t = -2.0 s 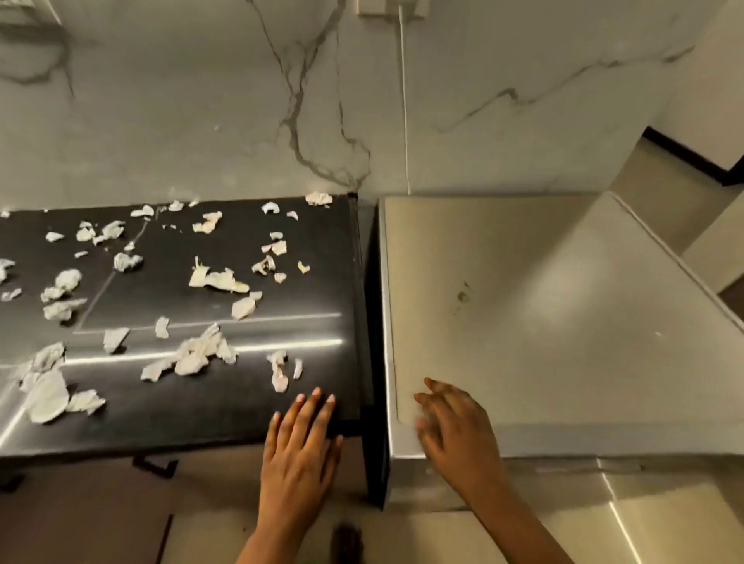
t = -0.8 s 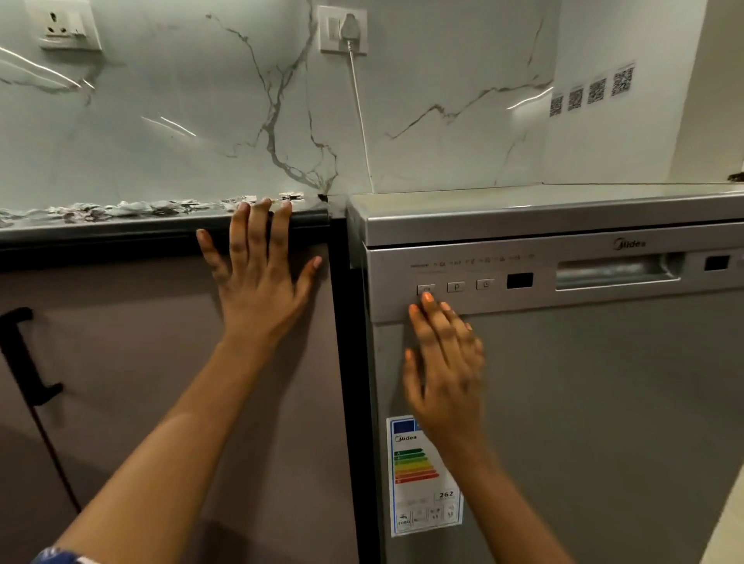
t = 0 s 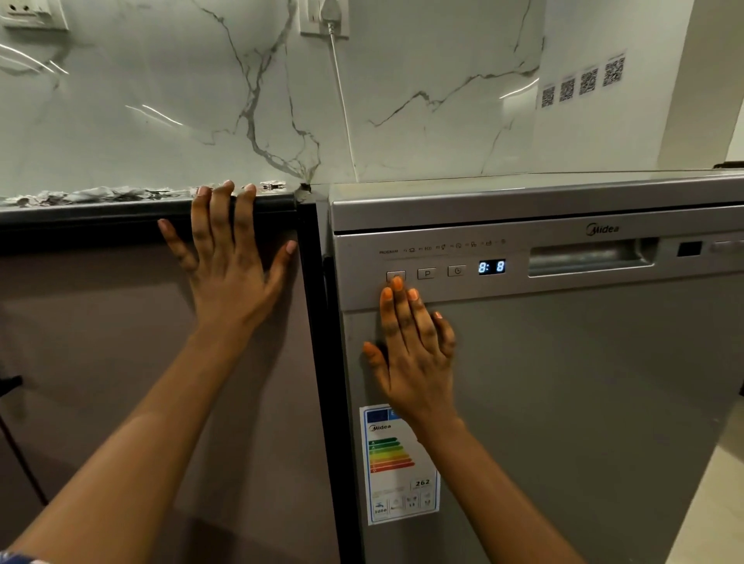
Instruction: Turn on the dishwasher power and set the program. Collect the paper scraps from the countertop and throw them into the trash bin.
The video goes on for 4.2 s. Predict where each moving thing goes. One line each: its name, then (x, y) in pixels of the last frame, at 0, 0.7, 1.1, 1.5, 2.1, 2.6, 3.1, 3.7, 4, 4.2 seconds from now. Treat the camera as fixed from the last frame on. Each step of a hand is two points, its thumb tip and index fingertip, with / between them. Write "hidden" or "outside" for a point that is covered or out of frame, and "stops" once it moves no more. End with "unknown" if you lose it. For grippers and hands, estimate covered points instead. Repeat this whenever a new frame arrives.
white crumpled paper scraps: (110, 195) (110, 195) (110, 195) (110, 195) (110, 195) (110, 195) outside (38, 233) (81, 243) (102, 264)
left hand: (288, 236)/(243, 183) (379, 261)/(359, 198) (376, 265)/(358, 200) (378, 230)/(358, 190) (367, 255)/(364, 206) (254, 180)/(250, 159) (37, 194)/outside outside (55, 150)/(59, 177) (9, 183)/outside
right hand: (371, 338)/(393, 286) (416, 353)/(410, 303) (543, 276)/(558, 227) (508, 196)/(507, 187) (503, 203)/(501, 198) (455, 193)/(462, 197) (164, 147)/(220, 165) (228, 179)/(262, 175) (135, 158)/(176, 185) (226, 181)/(248, 179)

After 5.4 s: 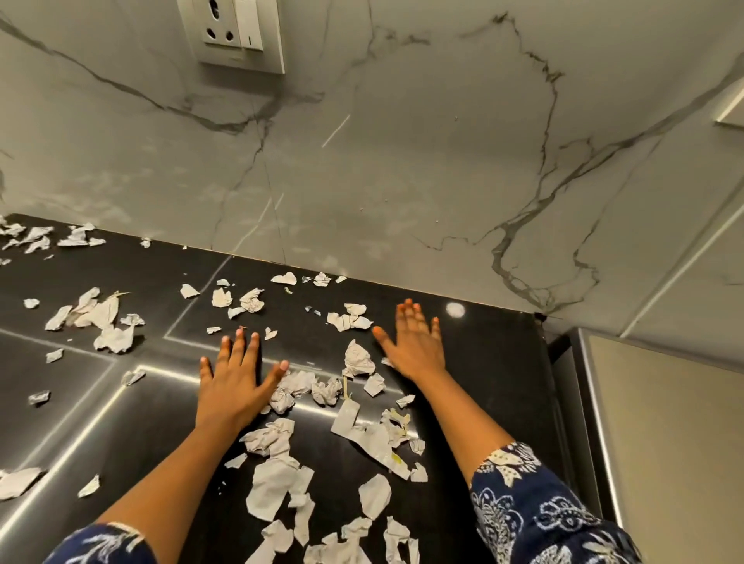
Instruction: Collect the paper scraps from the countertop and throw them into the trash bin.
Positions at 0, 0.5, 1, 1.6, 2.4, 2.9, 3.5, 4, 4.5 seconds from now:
white crumpled paper scraps: (316, 413) (291, 428) (192, 394) (64, 367) (78, 360) (106, 340) (110, 337) (74, 340) (56, 349)
left hand: (281, 362)/(251, 329) (59, 475)/outside (1, 498)/outside outside outside outside outside outside outside
right hand: (377, 327)/(403, 303) (382, 370)/(400, 341) (215, 389)/(231, 344) outside outside outside/(31, 392) outside/(21, 394) outside outside

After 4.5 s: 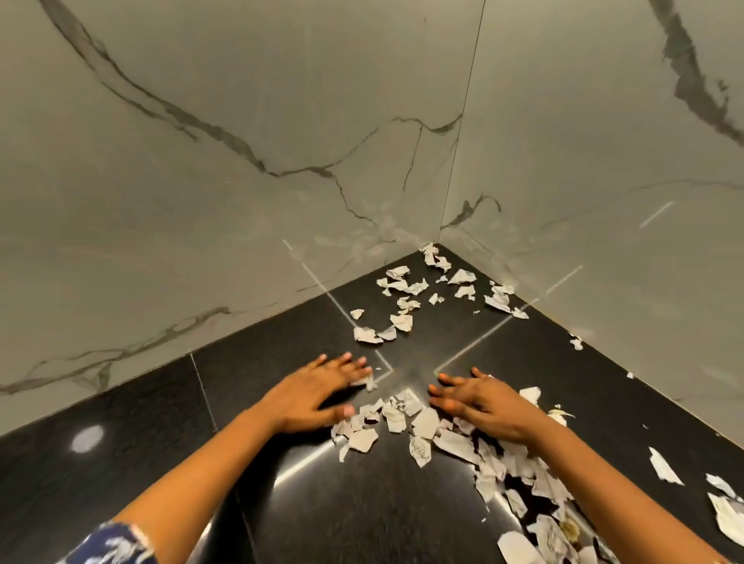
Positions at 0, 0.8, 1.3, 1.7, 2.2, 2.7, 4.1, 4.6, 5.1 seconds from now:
white crumpled paper scraps: (471, 430) (458, 420) (445, 416) (483, 430) (489, 416) (475, 412) (497, 439) (511, 472) (517, 497)
left hand: (352, 405)/(365, 363) (326, 340)/(314, 313) (313, 337)/(314, 318) (394, 359)/(369, 323) (372, 334)/(372, 307) (370, 335)/(373, 308) (408, 324)/(394, 297) (468, 371)/(451, 337) (511, 406)/(501, 369)
right hand: (441, 402)/(425, 398) (416, 350)/(408, 352) (365, 348)/(351, 337) (459, 292)/(454, 291) (463, 319)/(463, 332) (421, 276)/(415, 266) (530, 325)/(526, 307) (539, 383)/(514, 373) (548, 387)/(531, 372)

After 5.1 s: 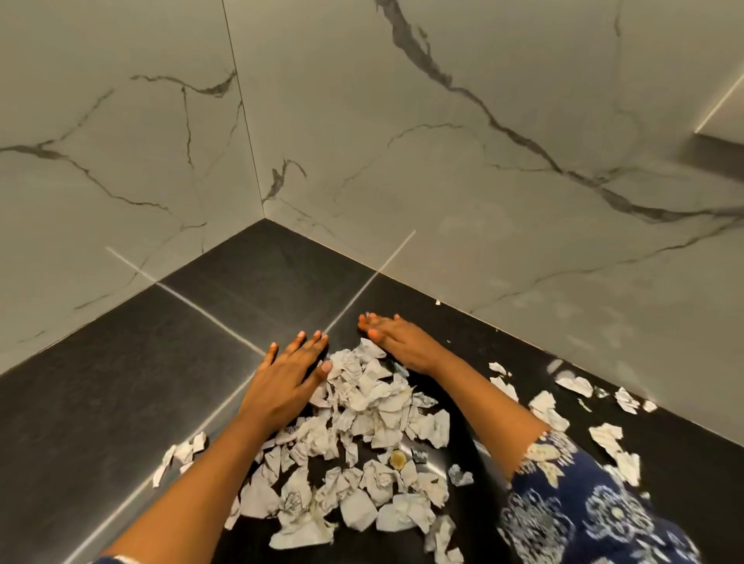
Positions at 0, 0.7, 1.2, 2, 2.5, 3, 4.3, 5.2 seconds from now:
white crumpled paper scraps: (355, 442) (375, 450) (428, 490) (467, 515) (490, 522) (434, 535) (415, 550) outside
left hand: (329, 364)/(326, 330) (338, 374)/(329, 337) (384, 415)/(367, 368) (398, 429)/(378, 375) (424, 449)/(391, 390) (362, 440)/(360, 411) (272, 481)/(267, 414) (484, 532)/(435, 445)
right hand: (369, 334)/(358, 324) (408, 406)/(399, 369) (487, 356)/(490, 329) (594, 412)/(597, 385) (568, 398)/(562, 375) (423, 422)/(404, 406) (375, 427)/(361, 394) (574, 503)/(560, 445)

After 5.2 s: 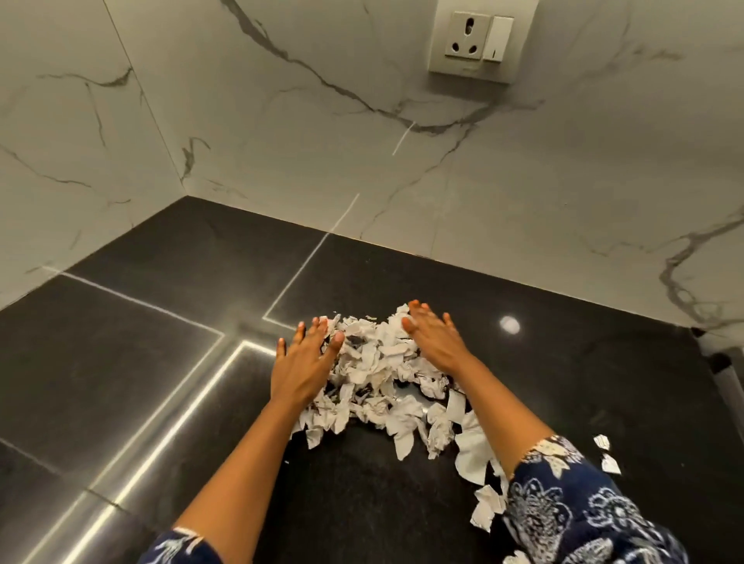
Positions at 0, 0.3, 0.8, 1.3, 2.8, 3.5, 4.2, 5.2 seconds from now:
white crumpled paper scraps: (384, 384) (378, 383) (380, 381) (384, 379) (384, 380) (424, 419) (405, 393) (405, 393)
left hand: (337, 334)/(323, 314) (292, 346)/(298, 330) (322, 413)/(293, 379) (369, 461)/(341, 395) (372, 453)/(322, 407) (335, 463)/(287, 437) outside/(503, 515) (441, 465)/(400, 422)
right hand: (404, 319)/(413, 302) (426, 322)/(429, 312) (446, 417)/(483, 391) (558, 488)/(587, 460) (470, 335)/(481, 316) outside/(520, 485) (605, 483)/(634, 439) (625, 443)/(668, 417)

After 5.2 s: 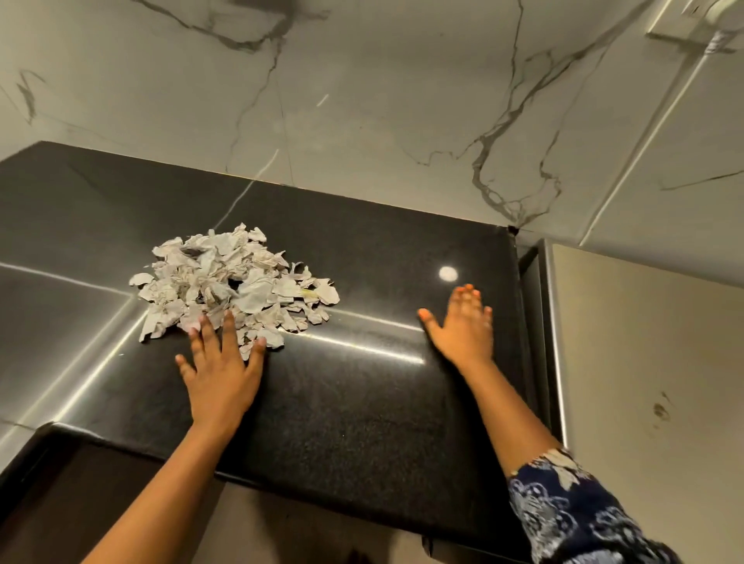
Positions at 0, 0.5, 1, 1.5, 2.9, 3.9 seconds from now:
white crumpled paper scraps: (230, 287) (230, 287) (227, 283) (225, 291) (232, 317) (220, 310)
left hand: (259, 339)/(226, 311) (245, 358)/(210, 326) (191, 359)/(138, 342) (153, 281)/(131, 275) (140, 230)/(184, 238) (161, 274)/(172, 263)
right hand: (423, 311)/(464, 290) (341, 431)/(363, 351) (244, 336)/(281, 278) (259, 250)/(285, 237) (254, 229)/(250, 229) (236, 266)/(258, 260)

